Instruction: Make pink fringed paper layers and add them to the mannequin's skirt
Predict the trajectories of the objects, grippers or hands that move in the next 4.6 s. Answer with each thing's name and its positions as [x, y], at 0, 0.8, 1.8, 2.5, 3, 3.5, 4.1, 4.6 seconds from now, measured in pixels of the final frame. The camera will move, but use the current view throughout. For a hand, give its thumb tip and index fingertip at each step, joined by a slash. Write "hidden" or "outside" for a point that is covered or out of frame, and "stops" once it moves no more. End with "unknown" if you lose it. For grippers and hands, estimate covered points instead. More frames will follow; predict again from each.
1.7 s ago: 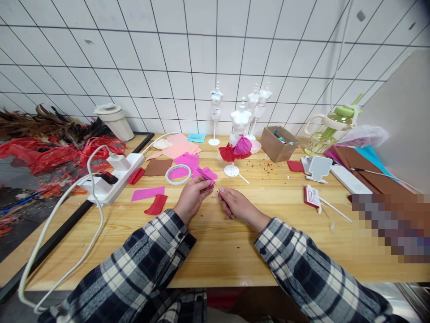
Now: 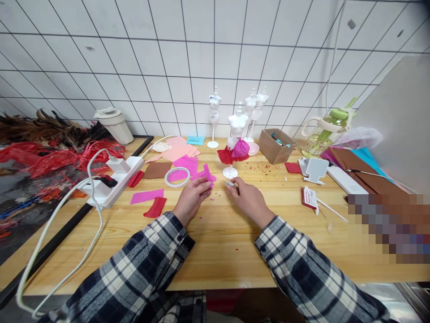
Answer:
pink crepe paper skirt piece: [208, 174] [220, 182] stops
left hand: [213, 183]/[209, 180] [222, 190]/[221, 191] [218, 186]/[218, 184] [213, 181]/[210, 184] [219, 186]/[219, 181] [217, 185]/[218, 179] [215, 183]/[213, 187] [219, 189]/[219, 184]
right hand: [229, 187]/[230, 187] [225, 189]/[221, 187] [220, 191]/[223, 184] [229, 181]/[227, 183] [229, 181]/[226, 183] [227, 184]/[224, 187] [230, 181]/[228, 183] [230, 181]/[227, 184]

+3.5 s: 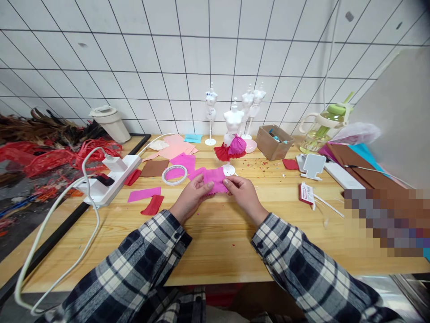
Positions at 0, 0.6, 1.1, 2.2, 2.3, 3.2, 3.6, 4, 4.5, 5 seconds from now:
pink crepe paper skirt piece: [216, 180] [217, 180] [217, 180] [229, 200] [236, 201] [241, 210] [227, 200] [218, 186] [220, 187] [221, 189]
flat pink paper square: [196, 174] [196, 174] [196, 174] [196, 174] [196, 174] [190, 163] [193, 170] stops
left hand: [213, 182]/[215, 176] [212, 180]/[209, 185] [215, 186]/[215, 181] [216, 192]/[215, 188] [219, 202]/[223, 191] [198, 178]/[201, 170] [224, 211]/[225, 210] [219, 207]/[221, 204] [220, 200]/[220, 203] [219, 198]/[218, 201]
right hand: [223, 181]/[220, 184] [227, 179]/[224, 181] [226, 178]/[224, 181] [233, 189]/[233, 194] [239, 192]/[241, 198] [235, 201]/[235, 205] [227, 190]/[223, 187] [224, 196]/[222, 196] [225, 197]/[224, 198] [225, 197]/[225, 199]

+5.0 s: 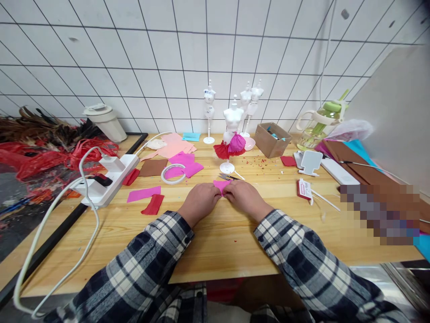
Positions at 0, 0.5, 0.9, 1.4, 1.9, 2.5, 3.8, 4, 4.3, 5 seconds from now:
pink crepe paper skirt piece: [221, 187] [222, 189] [222, 190] [222, 193] [221, 194] [221, 178] [218, 191] [216, 189] [216, 188] [211, 188]
left hand: [219, 195]/[219, 198] [220, 194]/[218, 198] [221, 195]/[219, 197] [221, 194]/[220, 197] [219, 194]/[218, 197] [225, 186]/[224, 181] [222, 192]/[223, 194] [221, 190]/[223, 186] [218, 186]/[221, 186] [217, 187]/[219, 188]
right hand: [225, 194]/[225, 196] [226, 193]/[226, 196] [226, 193]/[226, 196] [226, 193]/[226, 195] [226, 193]/[225, 194] [225, 183]/[224, 183] [221, 190]/[219, 189] [222, 186]/[222, 187] [222, 185]/[222, 187] [261, 183]/[259, 183]

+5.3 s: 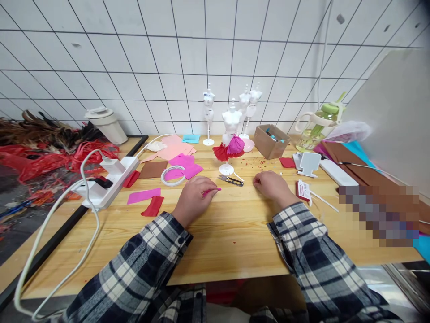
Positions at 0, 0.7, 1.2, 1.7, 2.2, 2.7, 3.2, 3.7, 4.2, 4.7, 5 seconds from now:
pink crepe paper skirt piece: [210, 190] [211, 198] [218, 190] [215, 185] [211, 185] [221, 198] [216, 191] [212, 199] [212, 202] stops
left hand: [217, 190]/[218, 191] [217, 187]/[216, 193] [219, 189]/[220, 192] [213, 185]/[216, 185] [213, 183]/[215, 184] [221, 202]/[219, 204] [216, 189]/[215, 194] [220, 188]/[220, 193] [220, 191]/[218, 197] [219, 190]/[220, 195] [220, 193]/[220, 199]
right hand: [257, 183]/[256, 185] [221, 190]/[221, 192] [219, 189]/[221, 191] [219, 188]/[218, 188] [221, 192]/[222, 190] [224, 194]/[222, 196] [219, 191]/[219, 190] [220, 190]/[221, 190] [217, 195]/[219, 190] [222, 188]/[219, 184] [222, 189]/[219, 189]

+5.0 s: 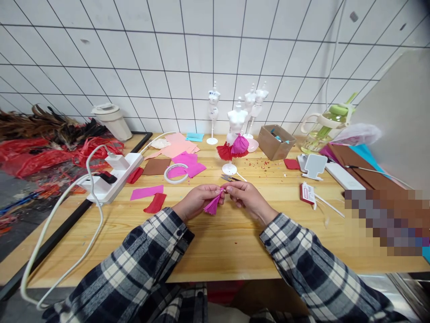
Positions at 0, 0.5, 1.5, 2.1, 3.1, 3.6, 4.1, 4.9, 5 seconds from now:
pink crepe paper skirt piece: [214, 204] [214, 202] [210, 205] [208, 206] [221, 198] [224, 191] [223, 194] stops
left hand: [223, 192]/[223, 198] [225, 190]/[222, 198] [221, 194]/[220, 201] [221, 197]/[221, 203] [227, 195]/[222, 193] [221, 189]/[220, 189] [223, 187]/[221, 188] [221, 188]/[218, 181] [221, 187]/[217, 180]
right hand: [225, 189]/[221, 189] [221, 190]/[222, 187] [227, 192]/[220, 190] [225, 194]/[219, 195] [224, 189]/[226, 189] [228, 184]/[229, 184] [225, 187]/[224, 185] stops

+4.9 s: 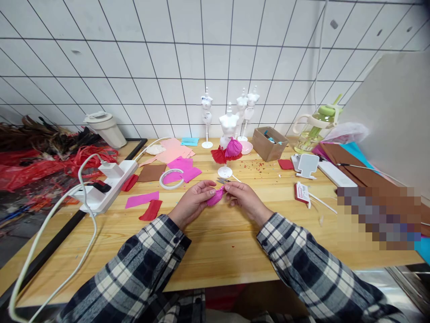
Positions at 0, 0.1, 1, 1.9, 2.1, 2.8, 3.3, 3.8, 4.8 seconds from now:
pink crepe paper skirt piece: [216, 196] [216, 196] [218, 195] [218, 194] [218, 194] [220, 196] [227, 187] [234, 183] [215, 172]
mini mannequin with red and pink skirt: [228, 142] [228, 142] [228, 142] [228, 142] [228, 142] [228, 142] [227, 142] [218, 151] [211, 160]
left hand: [216, 192]/[213, 185] [216, 192]/[212, 184] [218, 191]/[216, 194] [224, 201]/[222, 198] [224, 201]/[222, 195] [220, 191]/[217, 193] [226, 178]/[218, 169] [218, 173]/[219, 176] [211, 187]/[209, 194]
right hand: [224, 188]/[222, 190] [223, 188]/[220, 189] [220, 191]/[223, 192] [225, 186]/[224, 186] [224, 186]/[225, 186] [223, 186]/[225, 187] [236, 179]/[233, 180] [244, 175]/[239, 176] [220, 161]/[217, 162]

